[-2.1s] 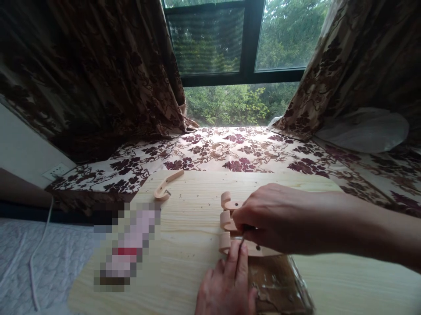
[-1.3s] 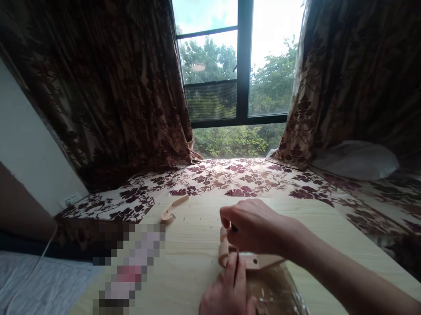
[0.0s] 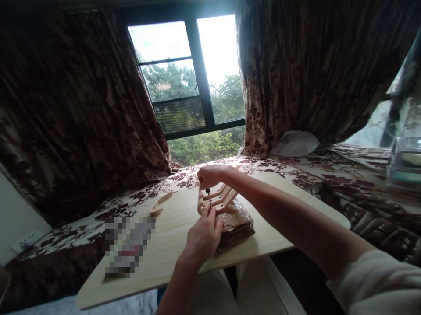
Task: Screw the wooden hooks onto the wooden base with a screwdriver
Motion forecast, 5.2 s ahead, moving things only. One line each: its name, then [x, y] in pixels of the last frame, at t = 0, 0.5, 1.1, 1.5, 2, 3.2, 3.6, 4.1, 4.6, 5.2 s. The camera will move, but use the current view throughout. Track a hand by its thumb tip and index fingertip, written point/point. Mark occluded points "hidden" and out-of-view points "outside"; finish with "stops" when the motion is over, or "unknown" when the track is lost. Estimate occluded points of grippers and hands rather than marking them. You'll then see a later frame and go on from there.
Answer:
black-handled screwdriver: [208, 191] [207, 192] [206, 194] [207, 195] hidden [207, 206] stops
left hand: [220, 221]/[216, 209] [216, 239]/[219, 231] [215, 235]/[218, 236] [216, 234]/[220, 237] [217, 235]/[217, 238] [217, 249]/[210, 227] [222, 238]/[216, 221] stops

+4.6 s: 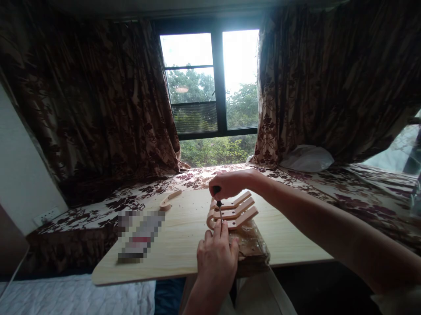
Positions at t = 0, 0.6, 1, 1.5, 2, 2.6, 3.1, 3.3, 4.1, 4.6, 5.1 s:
left hand: [232, 238]/[226, 222] [232, 238]/[225, 222] [230, 239]/[224, 222] [231, 238]/[225, 222] [231, 238]/[225, 221] [232, 238]/[225, 222] [232, 238]/[225, 221] [232, 238]/[226, 222] [233, 247]/[226, 226] [234, 242]/[226, 224] [234, 241]/[226, 224]

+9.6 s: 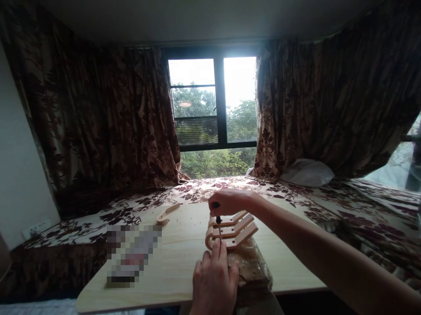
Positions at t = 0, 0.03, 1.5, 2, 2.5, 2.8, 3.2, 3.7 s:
left hand: [229, 262]/[223, 241] [229, 262]/[223, 241] [226, 264]/[223, 242] [228, 264]/[224, 242] [230, 262]/[226, 242] [232, 263]/[226, 242] [236, 263]/[228, 241] [245, 262]/[227, 234]
right hand: [213, 216]/[212, 211] [213, 216]/[212, 212] [211, 216]/[211, 211] [211, 215]/[211, 210] [212, 216]/[211, 210] [212, 216]/[211, 211] [214, 213]/[214, 208] [216, 206]/[219, 206]

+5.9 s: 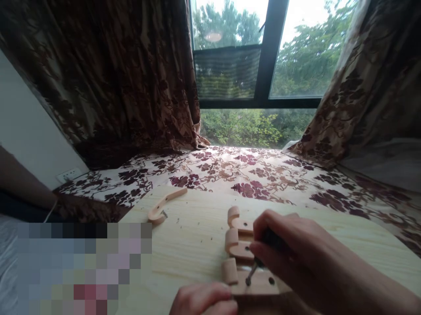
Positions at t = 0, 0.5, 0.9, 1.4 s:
right hand: [254, 248]/[267, 258] [255, 256]/[271, 265] [251, 243]/[270, 249] [251, 250]/[266, 251]

